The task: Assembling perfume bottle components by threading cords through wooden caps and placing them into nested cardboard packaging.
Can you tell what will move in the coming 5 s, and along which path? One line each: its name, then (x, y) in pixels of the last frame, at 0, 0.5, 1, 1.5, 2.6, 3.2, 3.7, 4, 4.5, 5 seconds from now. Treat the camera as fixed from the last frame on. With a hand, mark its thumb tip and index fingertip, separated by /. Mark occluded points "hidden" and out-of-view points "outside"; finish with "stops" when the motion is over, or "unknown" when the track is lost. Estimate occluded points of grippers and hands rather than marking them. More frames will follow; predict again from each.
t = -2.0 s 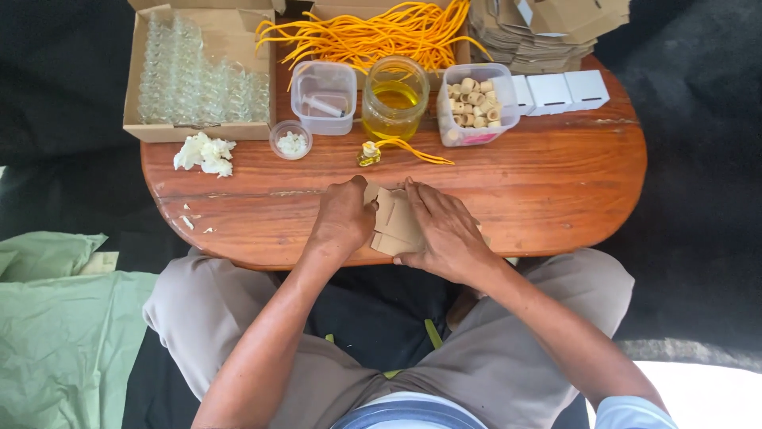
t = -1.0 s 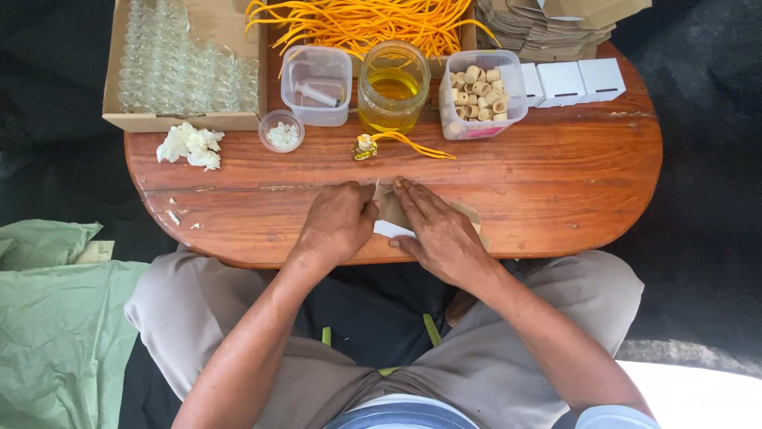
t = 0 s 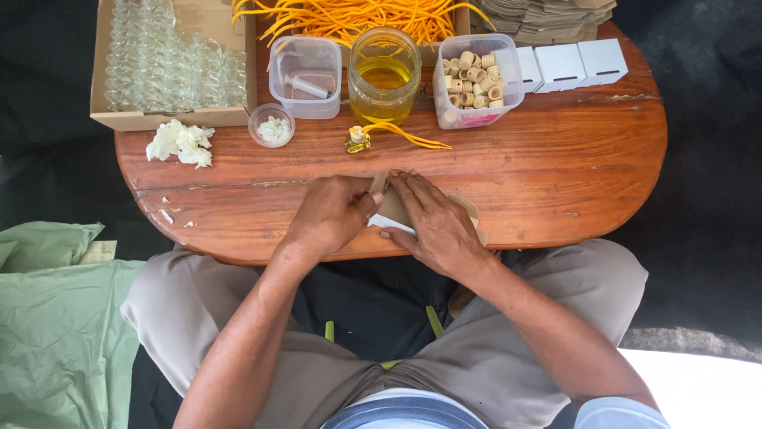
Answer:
small brown and white folding cardboard box: (395, 207) (394, 208) (389, 207) (383, 207) (402, 223) (405, 229) (403, 230) (403, 230) (399, 225) (400, 217)
left hand: (372, 200)/(376, 205) (350, 188)/(348, 199) (353, 188)/(353, 194) (354, 193)/(361, 186) (378, 215)/(354, 218) (382, 229)/(382, 226) (358, 233)/(347, 207) (371, 236)/(351, 192) (381, 234)/(369, 205) (392, 250)/(387, 204)
right hand: (386, 231)/(392, 176) (397, 222)/(366, 208) (386, 231)/(365, 206) (376, 229)/(370, 207) (416, 194)/(399, 177) (410, 199)/(399, 200) (409, 197)/(396, 198) (404, 206)/(391, 195) (397, 250)/(392, 201) (395, 247)/(389, 176)

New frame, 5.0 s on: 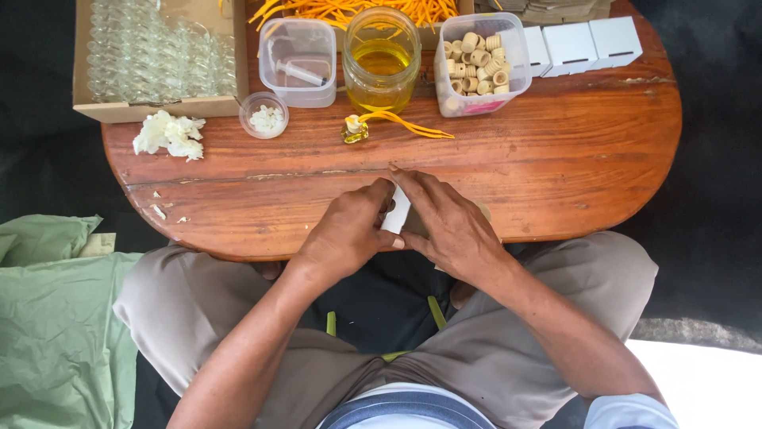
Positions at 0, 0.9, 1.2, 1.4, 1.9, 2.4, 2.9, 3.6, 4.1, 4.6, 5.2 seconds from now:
small brown and white folding cardboard box: (405, 212) (410, 213) (410, 210) (408, 208) (408, 214) (407, 212) (406, 209) (409, 208) (404, 203) (419, 200) (407, 196)
left hand: (396, 246)/(391, 198) (395, 214)/(388, 181) (396, 209)/(391, 179) (396, 206)/(391, 181) (380, 205)/(384, 175) (380, 204)/(380, 187) (379, 194)/(385, 180) (380, 196)/(385, 184) (378, 204)/(391, 183) (382, 195)/(395, 181) (374, 195)/(383, 181)
right hand: (400, 243)/(394, 170) (401, 242)/(391, 173) (402, 235)/(402, 198) (402, 238)/(398, 233) (417, 209)/(414, 200) (403, 259)/(407, 197) (405, 241)/(397, 201) (383, 237)/(383, 208) (378, 236)/(384, 222) (373, 226)/(388, 214) (400, 231)/(408, 184)

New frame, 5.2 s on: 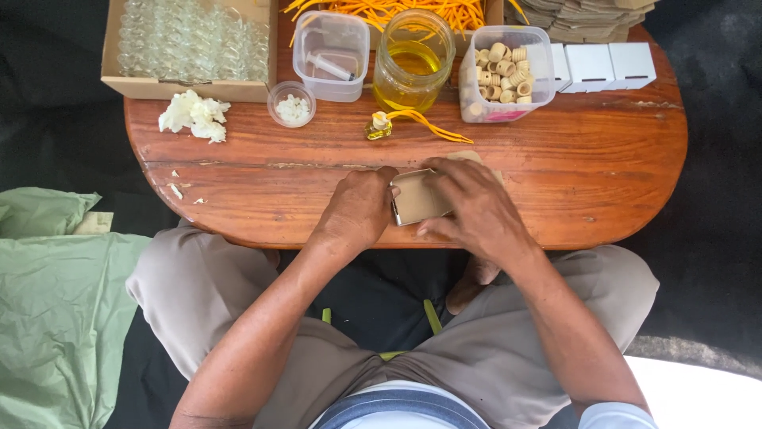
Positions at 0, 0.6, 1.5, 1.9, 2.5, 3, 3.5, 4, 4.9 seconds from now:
small perfume bottle with wooden cap and orange cord: (380, 126) (370, 125) (409, 195) stops
left hand: (388, 192)/(396, 180) (404, 224)/(388, 183) (402, 228)/(393, 173) (405, 226)/(392, 173) (403, 227)/(393, 173) (406, 191)/(401, 169) (400, 199)/(398, 172) stops
right hand: (414, 229)/(425, 183) (383, 127)/(372, 115) (421, 190)/(414, 170) (413, 192)/(404, 172) (432, 197)/(428, 206) (426, 201)/(426, 215) (440, 203)/(435, 206) (420, 204)/(418, 216) (434, 207)/(444, 212)

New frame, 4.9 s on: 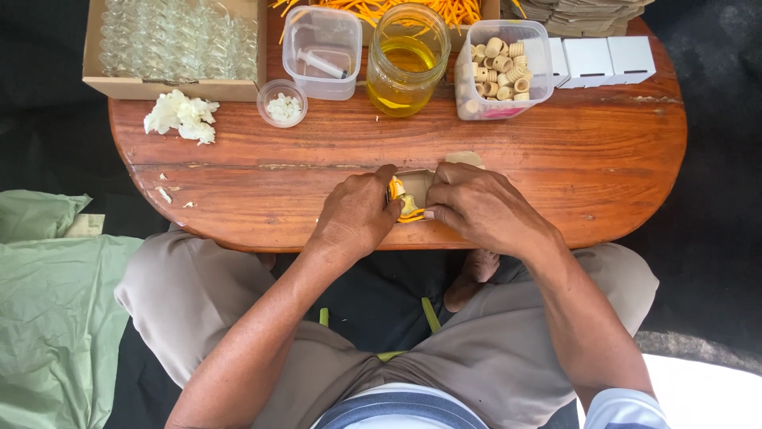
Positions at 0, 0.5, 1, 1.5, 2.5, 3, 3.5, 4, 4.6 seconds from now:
small brown and white folding cardboard box: (418, 193) (418, 193) (424, 198) (428, 197) (434, 201) (432, 201) (429, 199) (428, 199) (427, 192)
left hand: (398, 206)/(390, 173) (401, 212)/(389, 171) (397, 215)/(392, 172) (407, 215)/(391, 171) (410, 214)/(393, 173) (409, 211)/(391, 168) (410, 214)/(400, 182) (413, 209)/(397, 173) (413, 205)/(399, 181)
right hand: (432, 210)/(442, 215) (419, 196)/(431, 208) (412, 195)/(411, 202) (412, 198)/(410, 209) (443, 206)/(438, 171) (453, 225)/(434, 175) (446, 202)/(441, 158) (440, 195)/(440, 170) (437, 182)/(430, 177)

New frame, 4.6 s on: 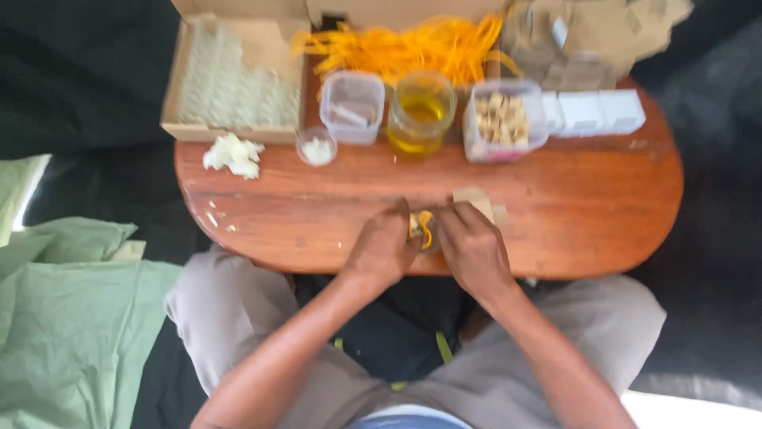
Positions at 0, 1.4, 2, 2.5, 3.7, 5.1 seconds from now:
small brown and white folding cardboard box: (430, 229) (445, 225) (435, 220) (429, 220) (427, 224) (440, 215)
left hand: (418, 241)/(404, 219) (417, 250)/(411, 194) (416, 250)/(406, 193) (414, 248)/(400, 187) (415, 247)/(405, 192) (421, 248)/(406, 191)
right hand: (438, 220)/(431, 215) (483, 222)/(494, 195) (456, 231)/(464, 194) (442, 230)/(434, 183) (425, 266)/(422, 190) (431, 243)/(441, 185)

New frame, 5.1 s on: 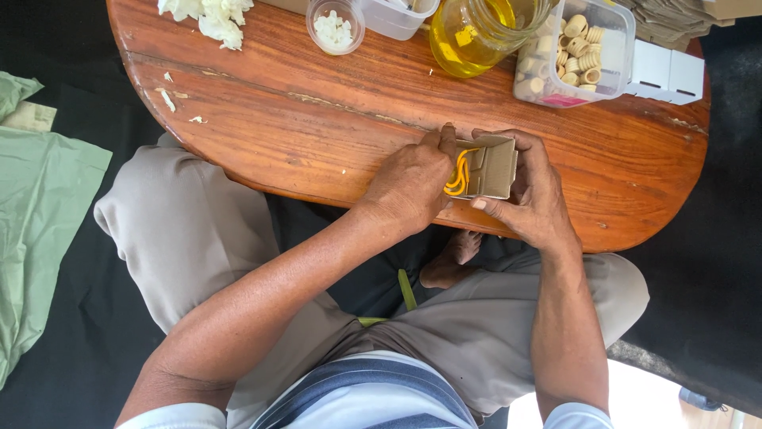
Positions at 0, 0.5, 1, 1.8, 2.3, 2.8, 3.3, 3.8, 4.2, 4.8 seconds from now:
small brown and white folding cardboard box: (482, 168) (464, 171) (469, 175) (474, 166) (478, 165) (480, 165) (469, 165) (493, 153) (485, 160) (479, 168)
small perfume bottle with wooden cap and orange cord: (457, 174) (448, 186) (453, 173) (454, 166) (456, 166) (461, 168) (450, 175) (492, 152) (486, 167) (474, 187)
left hand: (441, 199)/(444, 128) (447, 204)/(442, 113) (453, 209)/(453, 135) (438, 190)/(436, 150) (437, 191)/(437, 148) (439, 191)/(455, 133) (445, 191)/(446, 123) (489, 186)/(477, 108) (502, 198)/(495, 109) (484, 199)/(498, 119)
right hand: (469, 200)/(499, 133) (452, 207)/(471, 129) (452, 210)/(472, 133) (448, 196)/(496, 126) (454, 198)/(498, 129) (456, 196)/(498, 127) (453, 200)/(469, 127) (469, 183)/(522, 123) (449, 183)/(528, 131) (439, 203)/(485, 147)

